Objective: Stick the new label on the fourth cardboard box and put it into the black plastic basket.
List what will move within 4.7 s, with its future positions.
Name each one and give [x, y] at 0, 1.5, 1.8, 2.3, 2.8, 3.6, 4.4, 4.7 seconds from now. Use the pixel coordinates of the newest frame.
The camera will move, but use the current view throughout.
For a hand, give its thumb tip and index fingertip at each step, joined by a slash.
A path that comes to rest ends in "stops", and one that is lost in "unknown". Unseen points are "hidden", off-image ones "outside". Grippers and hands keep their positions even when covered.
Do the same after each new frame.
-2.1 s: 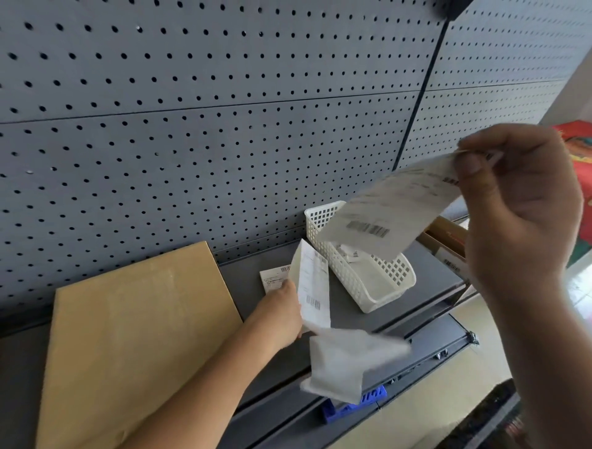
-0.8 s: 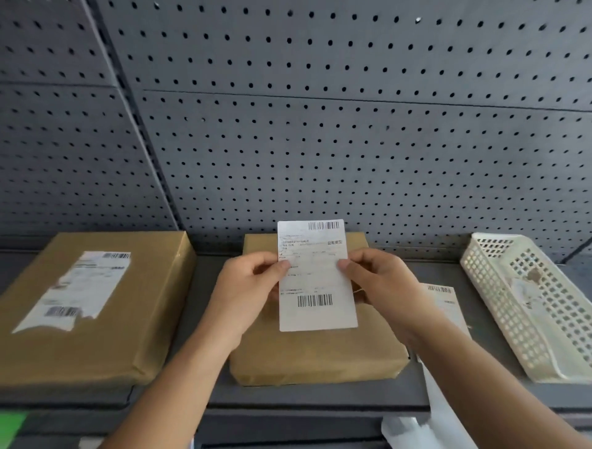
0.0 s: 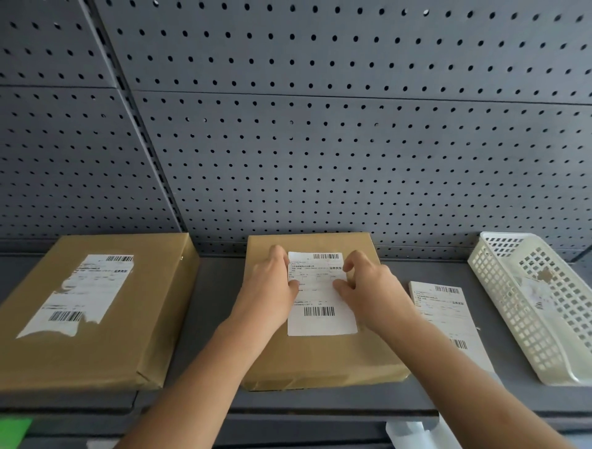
new white shipping label: [319, 293] [318, 295] [321, 298] [321, 298] [321, 298] [405, 276] hidden hidden
brown cardboard box: [319, 313] [319, 313] [319, 313] [319, 313] [320, 315] [395, 288] outside hidden
left hand: [295, 275]/[287, 264] [301, 305]/[293, 266] [323, 338]/[316, 289] [292, 354]/[284, 297] [276, 328]/[241, 298] [344, 316]/[329, 275] outside unknown
right hand: [340, 277]/[347, 270] [338, 307]/[338, 271] [323, 334]/[318, 290] [345, 361]/[351, 312] [374, 320]/[398, 289] [461, 326]/[476, 291] unknown

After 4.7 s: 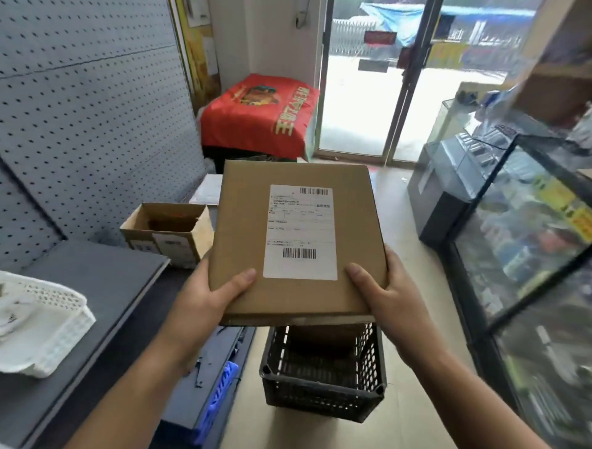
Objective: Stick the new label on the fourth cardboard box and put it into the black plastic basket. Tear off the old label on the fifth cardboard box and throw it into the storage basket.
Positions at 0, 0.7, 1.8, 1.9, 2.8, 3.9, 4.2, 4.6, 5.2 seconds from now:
new white shipping label: [301, 232] [354, 231] [343, 317] [340, 317] hidden hidden hidden hidden hidden
brown cardboard box: [298, 243] [351, 240] [342, 341] [340, 340] [325, 337] [331, 318] [330, 323] [330, 323] hidden
left hand: [257, 268]/[241, 245] [318, 253]/[311, 243] [314, 308]/[308, 328] [313, 309]/[306, 330] [302, 321]/[291, 327] [305, 299]/[291, 290] [292, 256]/[281, 246] [206, 206]/[189, 195] unknown
right hand: [351, 263]/[366, 240] [389, 261]/[403, 251] [384, 337]/[381, 339] [379, 334]/[377, 339] [357, 326]/[359, 334] [358, 303]/[368, 300] [343, 258]/[346, 253] [269, 198]/[269, 191] outside

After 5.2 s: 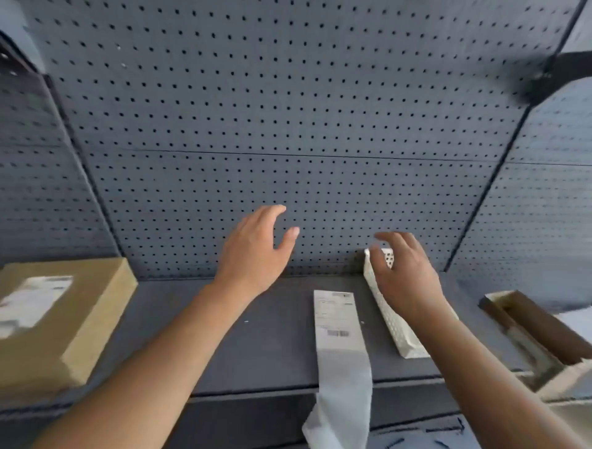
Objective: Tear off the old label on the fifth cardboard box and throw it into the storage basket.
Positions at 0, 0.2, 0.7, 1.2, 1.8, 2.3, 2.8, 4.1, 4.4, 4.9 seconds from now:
brown cardboard box with torn label: [54, 319] [54, 319] [54, 319] [54, 319] [51, 321] [176, 295] [234, 310] [228, 313] stops
torn old label piece with barcode: [46, 286] [46, 286] [46, 286] [46, 286] [57, 281] [177, 258] [232, 276] [199, 271] stops
torn old white label remnant: [17, 313] [17, 313] [17, 313] [17, 313] [30, 315] [163, 289] [226, 305] [221, 311] stops
left hand: [295, 225]/[283, 204] [203, 211]/[193, 192] outside outside outside [109, 274]/[114, 276] [179, 289]/[179, 297] [196, 287]/[204, 266] [195, 287]/[204, 265] [195, 288]/[204, 275]
right hand: [374, 246]/[376, 235] [289, 223]/[293, 213] [157, 210]/[163, 200] [94, 279]/[121, 269] [97, 292]/[103, 285] [222, 274]/[220, 266] [275, 289]/[273, 287] [266, 289]/[276, 283] [269, 288]/[271, 268] [220, 269]/[210, 271]

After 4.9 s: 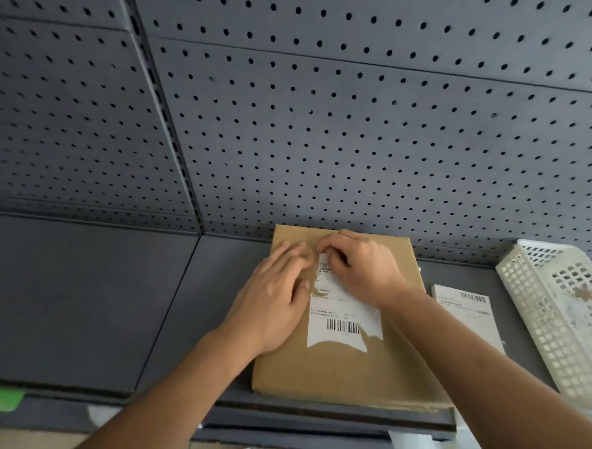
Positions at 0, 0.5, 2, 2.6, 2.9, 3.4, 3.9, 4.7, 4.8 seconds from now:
torn old label piece with barcode: [331, 271] [331, 271] [331, 271] [331, 271] [331, 271] [330, 272] [348, 276] [383, 296] [402, 305]
right hand: [332, 250]/[318, 250] [337, 250]/[327, 255] [325, 253]/[322, 253] [337, 259]/[329, 260] [323, 252]/[321, 252] [326, 261]/[321, 255] [357, 262]/[352, 262] [396, 280]/[387, 282] [418, 266]/[407, 274]

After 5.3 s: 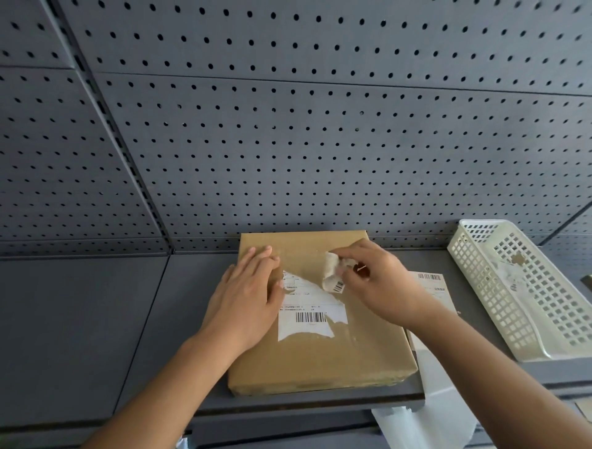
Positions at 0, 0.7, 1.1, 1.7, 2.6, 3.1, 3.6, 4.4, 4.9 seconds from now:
torn old label piece with barcode: [337, 273] [392, 257] [529, 262] [508, 270] [497, 263] stops
left hand: [280, 277]/[278, 253] [279, 279]/[284, 253] [287, 280]/[289, 254] [288, 280]/[290, 255] [274, 277]/[282, 264] [271, 278]/[277, 268] [274, 279]/[275, 271] stops
right hand: [338, 269]/[328, 256] [402, 256]/[392, 243] [551, 260]/[541, 249] [525, 276]/[514, 274] [321, 267]/[306, 270] [295, 265]/[284, 270] stops

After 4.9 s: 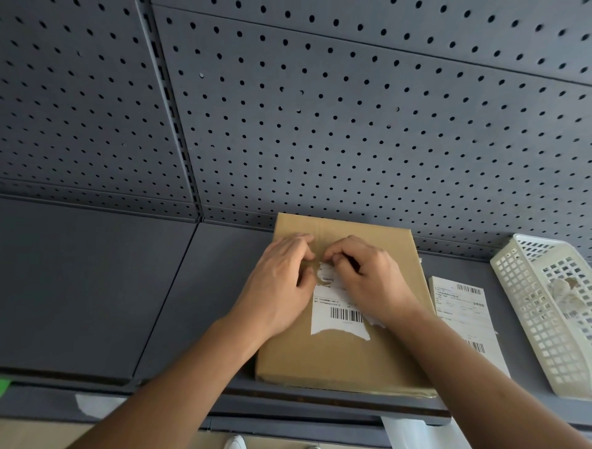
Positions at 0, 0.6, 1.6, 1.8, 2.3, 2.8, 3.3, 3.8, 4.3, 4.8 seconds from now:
left hand: [310, 268]/[312, 260] [311, 268]/[312, 259] [311, 266]/[313, 259] [311, 267]/[313, 259] [312, 267]/[312, 255] [312, 265]/[313, 247] [310, 266]/[312, 250] stops
right hand: [339, 258]/[326, 262] [332, 261]/[320, 258] [332, 265]/[332, 264] [329, 265]/[322, 261] [342, 266]/[331, 255] [363, 280]/[355, 279] [349, 288]/[342, 281] [391, 284]/[387, 286] [378, 309]/[372, 296] [381, 305]/[382, 304]

